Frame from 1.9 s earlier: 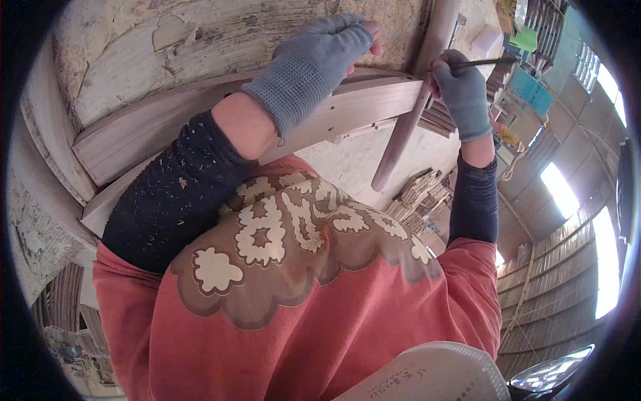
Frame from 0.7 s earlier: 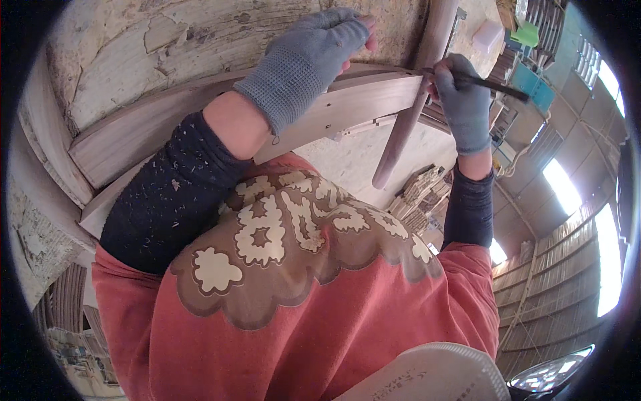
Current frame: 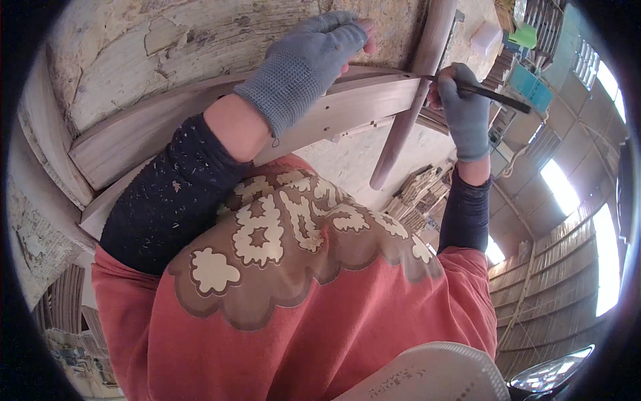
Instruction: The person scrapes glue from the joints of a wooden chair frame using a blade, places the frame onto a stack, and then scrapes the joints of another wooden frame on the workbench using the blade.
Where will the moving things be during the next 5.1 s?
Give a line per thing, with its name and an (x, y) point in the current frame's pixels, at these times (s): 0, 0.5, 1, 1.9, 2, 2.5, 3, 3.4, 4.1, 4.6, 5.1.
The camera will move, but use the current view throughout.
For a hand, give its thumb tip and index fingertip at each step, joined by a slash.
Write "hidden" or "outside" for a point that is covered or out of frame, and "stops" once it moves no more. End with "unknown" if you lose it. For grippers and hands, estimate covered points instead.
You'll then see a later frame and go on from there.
long dark scraping blade: (475, 89) (476, 97) (488, 97) (459, 106) (455, 121) (325, 153) (314, 183) (308, 216) (144, 159) (103, 138) (97, 151)
wooden chair frame with wide crossbar: (301, 126) (301, 126) (301, 126) (301, 126) (301, 126) (301, 126) (301, 126) (301, 126) (230, 122) (229, 137) (227, 139)
small folded piece of sandpaper: hidden hidden hidden hidden hidden (214, 230) (211, 231) (212, 223) (141, 280) (145, 276) (148, 273)
left hand: (369, 26)/(365, 53) (370, 24)/(365, 53) (366, 26)/(361, 54) (368, 65)/(368, 74) (321, 108)/(325, 126) (172, 197)/(200, 193) (173, 203)/(200, 204) (169, 201)/(193, 179) (118, 279)/(145, 265) (127, 276)/(157, 261) (135, 268)/(156, 259)
right hand: (441, 76)/(439, 75) (446, 80)/(441, 81) (457, 77)/(451, 74) (447, 95)/(433, 80) (429, 96)/(407, 74) (315, 153)/(279, 132) (294, 184)/(258, 171) (290, 220)/(253, 196) (121, 189)/(105, 177) (89, 177)/(86, 179) (86, 194)/(84, 195)

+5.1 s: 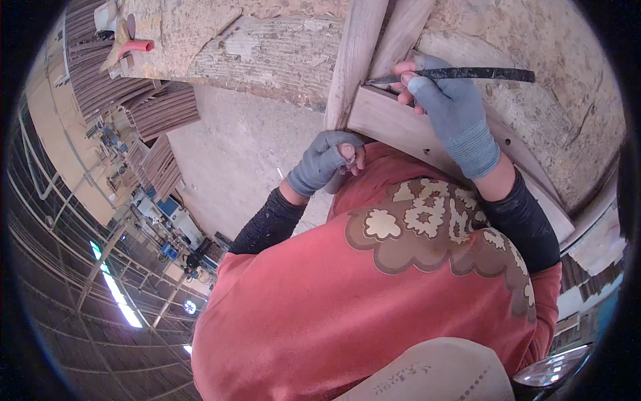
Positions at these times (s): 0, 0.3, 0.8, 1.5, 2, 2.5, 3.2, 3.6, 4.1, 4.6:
long dark scraping blade: (451, 73) (438, 113) (472, 72) (450, 99) (452, 68) (460, 71) (530, 270) (510, 296) (507, 296) (504, 295)
wooden chair frame with wide crossbar: (449, 154) (455, 153) (451, 147) (451, 152) (449, 155) (473, 164) (527, 209) (534, 225) (515, 188) (490, 259)
left hand: (351, 150)/(357, 164) (351, 147)/(358, 163) (351, 148)/(359, 163) (352, 149)/(358, 164) (351, 149)/(357, 164) (351, 144)/(358, 156) (495, 118)/(485, 104) (510, 94)/(529, 66) outside (299, 53)/(298, 40)
right hand: (411, 76)/(398, 73) (398, 99)/(388, 91) (415, 75)/(406, 70) (408, 98)/(397, 92) (416, 66)/(403, 65) (422, 72)/(409, 68) (527, 257)/(532, 251) (518, 289)/(522, 285) (544, 251)/(541, 243) (515, 290)/(517, 283)

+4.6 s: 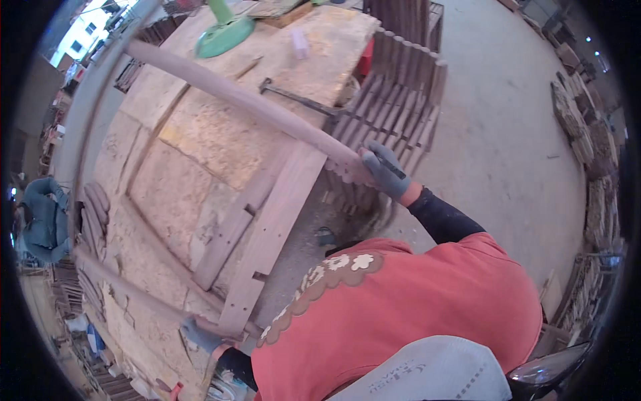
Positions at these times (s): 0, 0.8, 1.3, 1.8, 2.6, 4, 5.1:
long dark scraping blade: (387, 163) (544, 220) (574, 235) (544, 184) (469, 109) (443, 185) (270, 190)
wooden chair frame with wide crossbar: (274, 236) (498, 265) (550, 211) (506, 197) (457, 156) (396, 177) (396, 177)
left hand: (189, 315)/(190, 314) (432, 302)/(403, 278) (502, 187)/(500, 191) (452, 216)/(454, 217) (404, 228)/(405, 224) (412, 338)/(405, 339) (212, 257)/(208, 254)
right hand: (365, 157)/(365, 157) (545, 220)/(537, 220) (569, 234)/(567, 238) (544, 162)/(547, 158) (471, 101)/(467, 95) (441, 185)/(436, 182) (270, 192)/(256, 188)

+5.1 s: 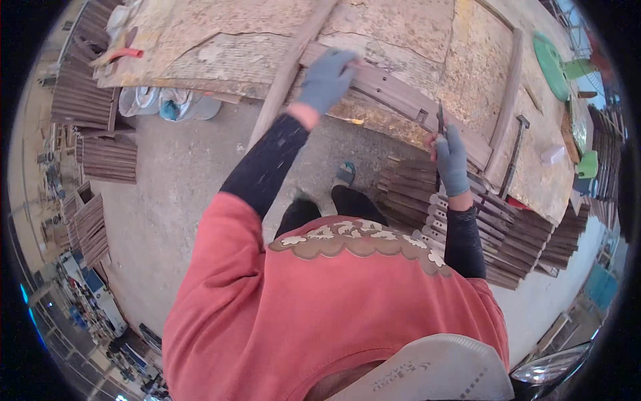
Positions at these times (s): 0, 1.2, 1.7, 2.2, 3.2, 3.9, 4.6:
long dark scraping blade: (441, 135) (277, 112) (280, 114) (275, 106) (314, 79) (311, 83) (314, 77)
small folded piece of sandpaper: hidden (230, 104) hidden hidden (264, 115) stops
left hand: (352, 68)/(352, 62) (238, 81)/(244, 87) (246, 73)/(254, 83) (259, 73)/(265, 86) (272, 91)/(278, 105) stops
right hand: (440, 137)/(439, 117) (277, 124)/(278, 104) (281, 121)/(279, 99) (280, 115)/(278, 92) (319, 85)/(319, 69) (316, 89)/(313, 77) (314, 86)/(315, 77)

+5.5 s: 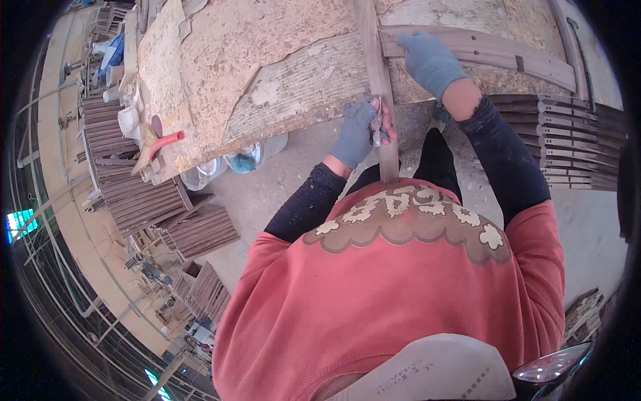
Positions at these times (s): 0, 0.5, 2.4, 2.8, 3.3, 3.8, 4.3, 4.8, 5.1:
long dark scraping blade: (395, 38) (396, 36) (393, 38) (394, 36) (398, 36) (467, 49) (527, 72) (571, 99) (575, 98)
wooden chair frame with wide crossbar: (491, 51) (490, 50) (492, 51) (491, 49) (491, 50) (490, 51) (490, 52) (507, 57) (507, 57)
left hand: (374, 99)/(386, 112) (373, 99)/(385, 113) (372, 99)/(384, 111) (372, 99)/(385, 112) (370, 99)/(384, 112) (369, 99)/(382, 113) (362, 102)/(374, 113) (443, 21)/(441, 30) (470, 14)/(460, 8)
right hand: (409, 50)/(400, 39) (413, 50)/(403, 37) (409, 54)/(399, 44) (416, 46)/(404, 41) (423, 38)/(404, 31) (425, 56)/(406, 49) (422, 66)/(406, 60) (571, 104)/(569, 92) (576, 95)/(577, 90)

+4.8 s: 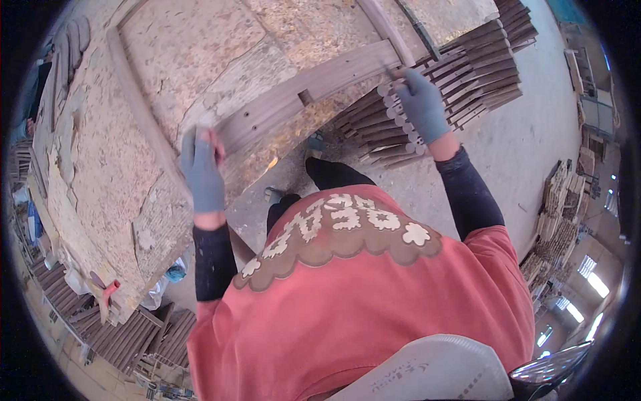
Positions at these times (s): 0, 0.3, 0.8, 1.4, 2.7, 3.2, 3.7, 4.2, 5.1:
long dark scraping blade: (394, 80) (406, 68) (410, 97) (404, 89) (360, 102) (314, 105) (325, 104) (416, 93) (400, 86)
small folded piece of sandpaper: hidden hidden hidden hidden (257, 109) (270, 120) (255, 102) (244, 88) (250, 84)
left hand: (205, 130)/(212, 135) (245, 77)/(237, 73) (242, 82)/(234, 79) (245, 82)/(238, 77) (251, 76)/(264, 79) (266, 87)/(276, 99) (281, 84)/(282, 91) (257, 79)/(250, 74) (260, 78)/(253, 74)
right hand: (394, 86)/(389, 74) (405, 65)/(405, 57) (402, 80)/(406, 78) (398, 70)/(401, 68) (367, 96)/(352, 81) (327, 109)/(309, 95) (337, 109)/(316, 97) (412, 90)/(405, 73) (399, 83)/(400, 70)

